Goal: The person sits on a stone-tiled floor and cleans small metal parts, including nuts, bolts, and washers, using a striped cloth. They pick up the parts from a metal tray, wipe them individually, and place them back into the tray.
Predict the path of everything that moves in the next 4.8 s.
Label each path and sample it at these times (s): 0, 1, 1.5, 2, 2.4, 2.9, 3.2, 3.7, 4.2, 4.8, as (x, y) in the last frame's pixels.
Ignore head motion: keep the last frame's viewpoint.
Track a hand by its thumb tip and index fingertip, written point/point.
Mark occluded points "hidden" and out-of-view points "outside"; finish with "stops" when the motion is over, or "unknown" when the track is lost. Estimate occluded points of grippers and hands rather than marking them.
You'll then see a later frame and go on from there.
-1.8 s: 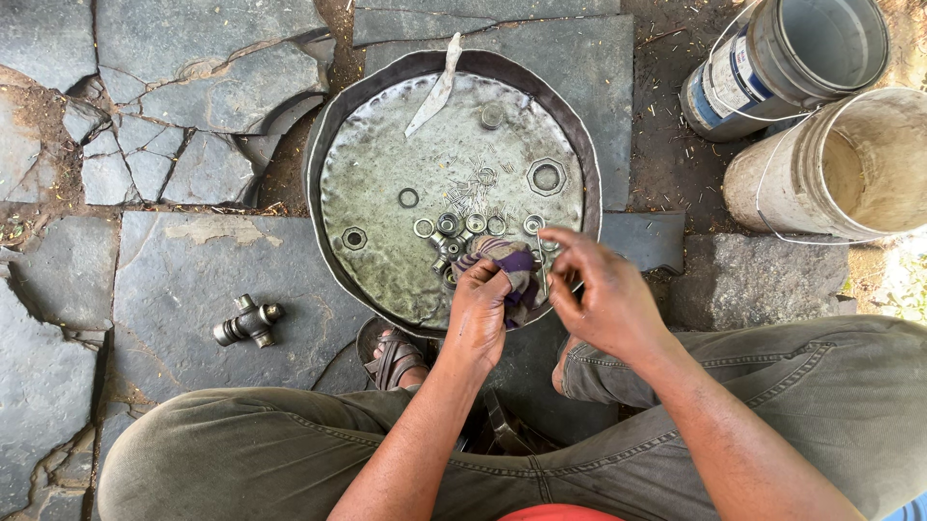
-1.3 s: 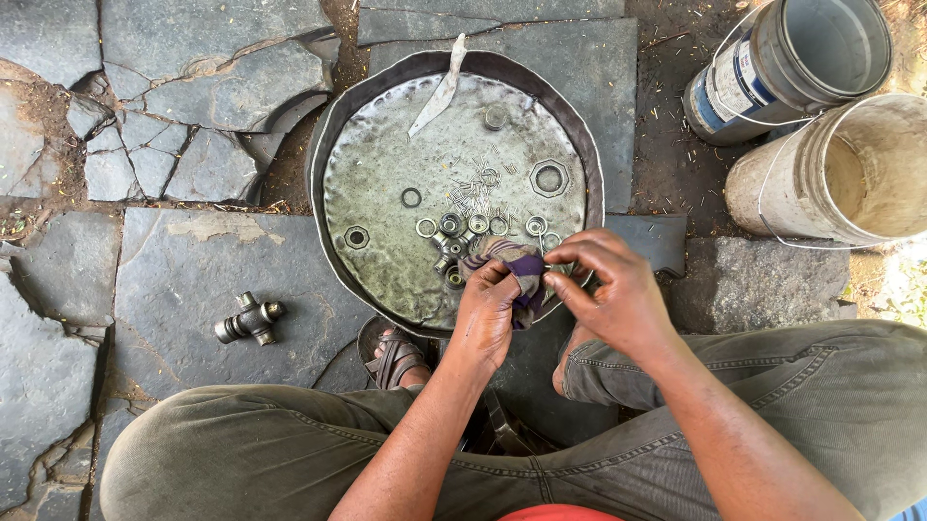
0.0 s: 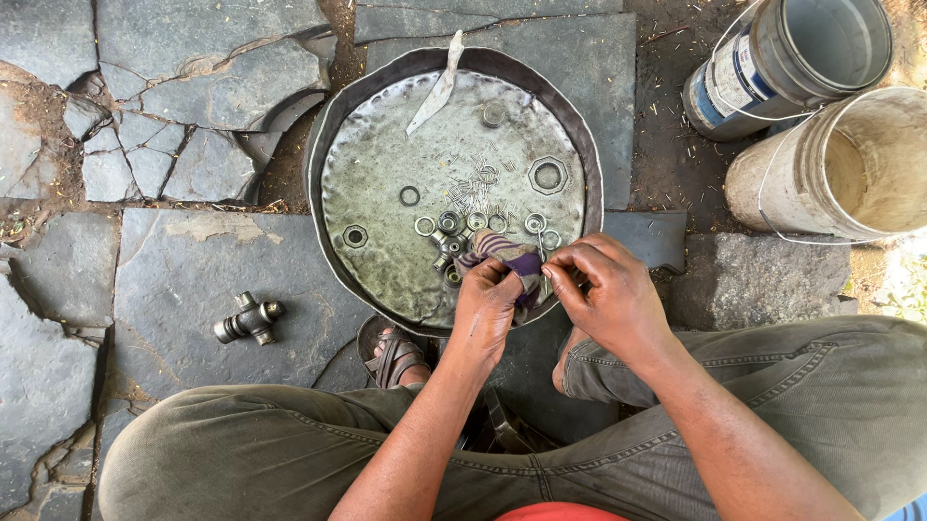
small thin metal pins: (545, 265) (546, 264) (546, 263) (542, 264) (545, 265) (543, 272) (556, 254) (559, 250) (554, 258) (548, 267)
left hand: (525, 268)/(526, 268) (526, 266)/(528, 265) (524, 265)/(525, 267) (522, 269)/(522, 264) (529, 270)/(524, 263) (531, 271)/(529, 259) (511, 259)/(521, 255) (494, 261)/(512, 252) (508, 266)/(516, 261) (518, 272)/(523, 260)
right hand: (548, 270)/(555, 264) (550, 270)/(554, 260) (547, 271)/(552, 259) (552, 271)/(549, 263) (555, 273)/(551, 263) (561, 267)/(550, 266) (574, 254)/(563, 247) (559, 260)/(562, 240) (556, 265)/(557, 253) (559, 271)/(559, 260)

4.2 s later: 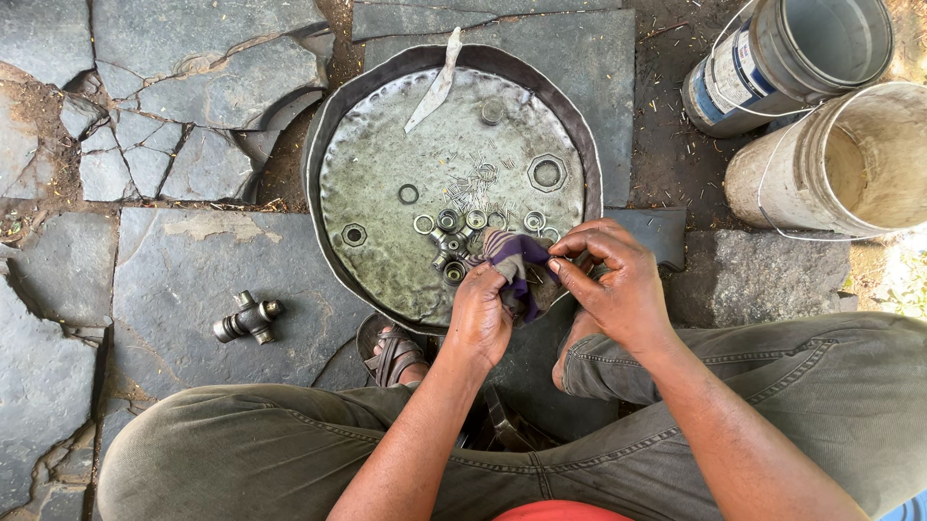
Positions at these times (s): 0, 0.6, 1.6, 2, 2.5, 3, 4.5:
left hand: (507, 266)/(515, 260) (518, 271)/(522, 259) (537, 277)/(541, 267) (538, 278)/(542, 270) (540, 280)/(544, 272) (528, 272)/(534, 262) (541, 281)/(534, 273)
right hand: (555, 264)/(557, 252) (559, 270)/(559, 259) (554, 270)/(555, 260) (551, 270)/(559, 264) (551, 275)/(562, 271) (552, 282)/(542, 252) (561, 265)/(553, 255)

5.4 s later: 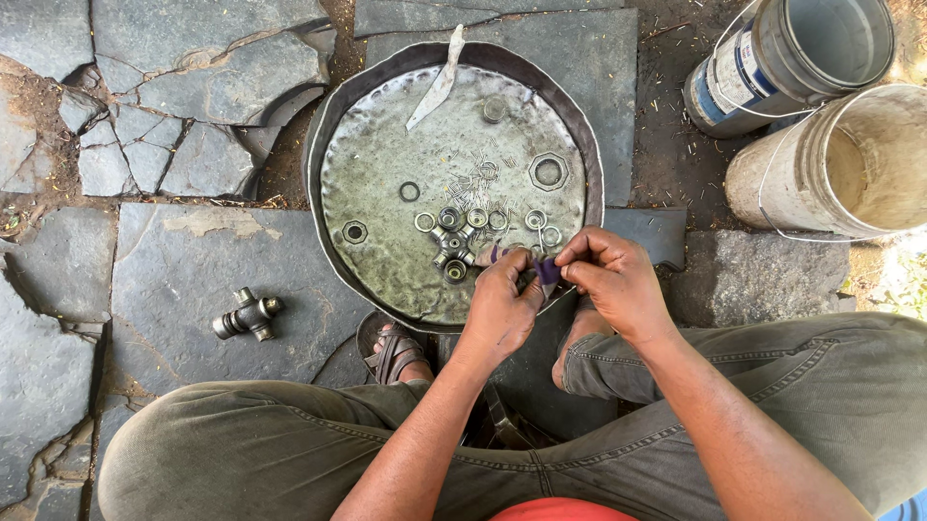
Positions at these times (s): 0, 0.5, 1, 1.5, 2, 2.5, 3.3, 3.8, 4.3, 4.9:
left hand: (538, 279)/(532, 275) (526, 263)/(543, 258) (529, 267)/(546, 257) (529, 271)/(541, 259) (522, 271)/(535, 258) (531, 266)/(540, 261) (527, 272)/(541, 261) (524, 268)/(537, 259) (529, 264)/(540, 266) (526, 261)/(526, 273)
right hand: (565, 269)/(560, 263) (561, 262)/(558, 243) (559, 264)/(559, 249) (556, 271)/(560, 257) (563, 265)/(567, 250) (557, 267)/(559, 257) (558, 266)/(562, 253) (552, 266)/(559, 246) (563, 258)/(570, 248) (567, 259)/(566, 242)

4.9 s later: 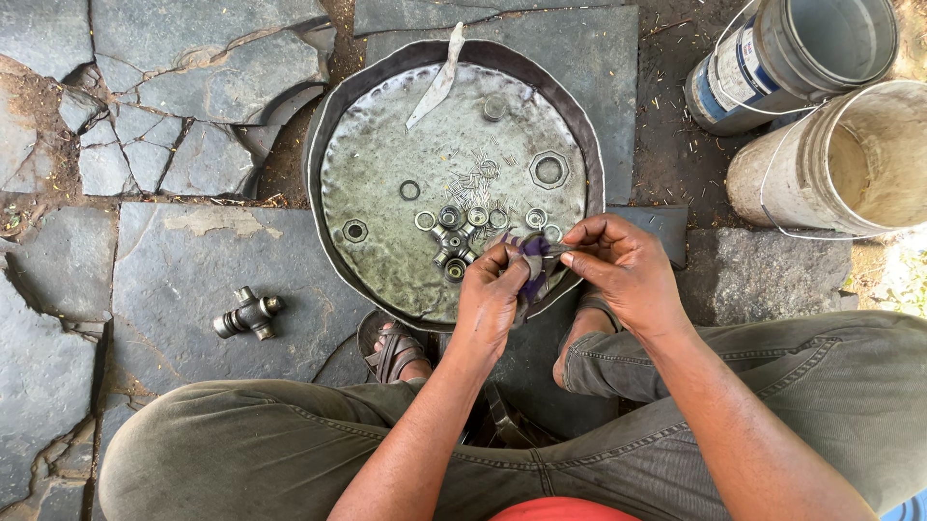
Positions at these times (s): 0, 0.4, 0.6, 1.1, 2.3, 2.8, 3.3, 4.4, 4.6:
left hand: (527, 259)/(527, 271) (528, 256)/(529, 265) (529, 258)/(530, 266) (528, 262)/(533, 270) (531, 264)/(539, 252) (542, 268)/(544, 260) stops
right hand: (568, 256)/(567, 239) (548, 268)/(548, 249) (551, 266)/(551, 255) (550, 272)/(555, 259) (551, 265)/(557, 248) (555, 262)/(565, 263) (553, 265)/(559, 253) stops

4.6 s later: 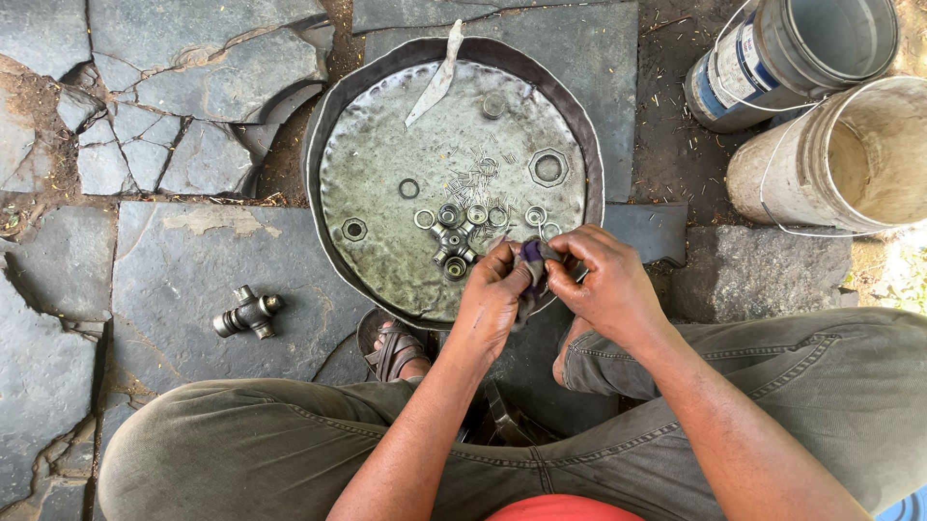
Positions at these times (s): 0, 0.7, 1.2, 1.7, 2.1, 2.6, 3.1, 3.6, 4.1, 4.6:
purple and grey striped cloth: (533, 268) (533, 271) (533, 283) (531, 276) (529, 275) (528, 274) (528, 271) (526, 272) (515, 261) (519, 263)
small thin metal pins: hidden hidden (549, 272) (551, 258) (551, 255) (545, 257) stops
left hand: (533, 263)/(540, 261) (531, 261)/(541, 256) (534, 280)/(543, 264) (533, 268)/(542, 250) (528, 267)/(539, 248) (530, 270)/(538, 245) (528, 262)/(534, 253) (524, 261)/(532, 252) (515, 252)/(518, 237) (521, 253)/(523, 238)
right hand: (551, 266)/(554, 247) (551, 262)/(557, 268) (562, 268)/(558, 262) (561, 263)/(552, 251) (567, 251)/(555, 242) (558, 257)/(552, 251) (558, 255)/(554, 248) (557, 257)/(555, 245) (549, 265)/(548, 248) (555, 257)/(552, 249)

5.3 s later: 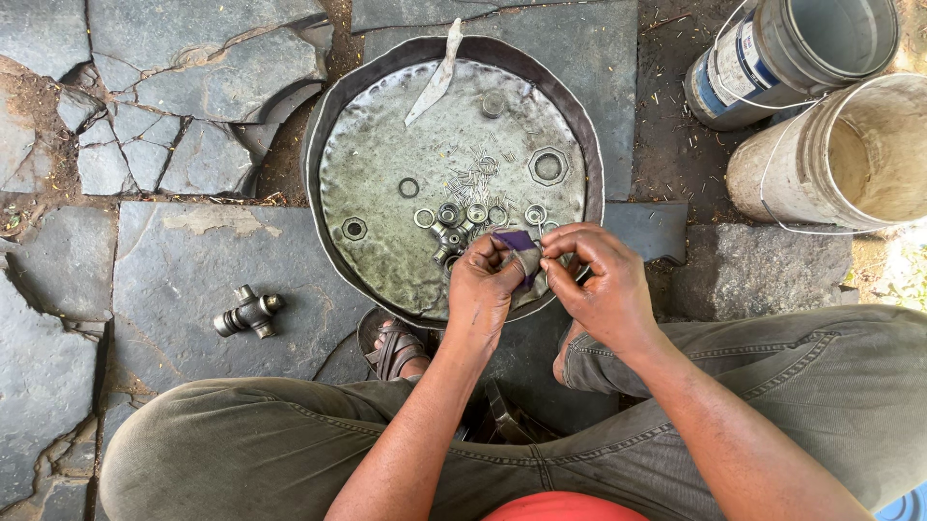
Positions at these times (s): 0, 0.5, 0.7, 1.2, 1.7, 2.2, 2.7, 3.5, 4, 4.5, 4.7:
purple and grey striped cloth: (519, 256) (523, 256) (522, 256) (528, 258) (530, 255) (531, 258) (520, 264) (537, 268) (526, 263) stops
left hand: (526, 257)/(522, 251) (539, 260)/(537, 261) (532, 259)/(533, 265) (535, 262)/(534, 268) (535, 266)/(527, 266) (541, 266)/(538, 267) (523, 255)/(532, 247) (518, 253)/(518, 253) (529, 262)/(538, 256) (523, 257)/(532, 262) (518, 253)/(532, 250)
right hand: (546, 262)/(550, 253) (551, 263)/(552, 233) (550, 264)/(555, 236) (551, 269)/(561, 243) (555, 274)/(560, 247) (557, 273)/(562, 246) (542, 274)/(544, 225) (573, 246)/(575, 231) (551, 264)/(546, 244) (548, 269)/(548, 248) (546, 267)/(552, 253)

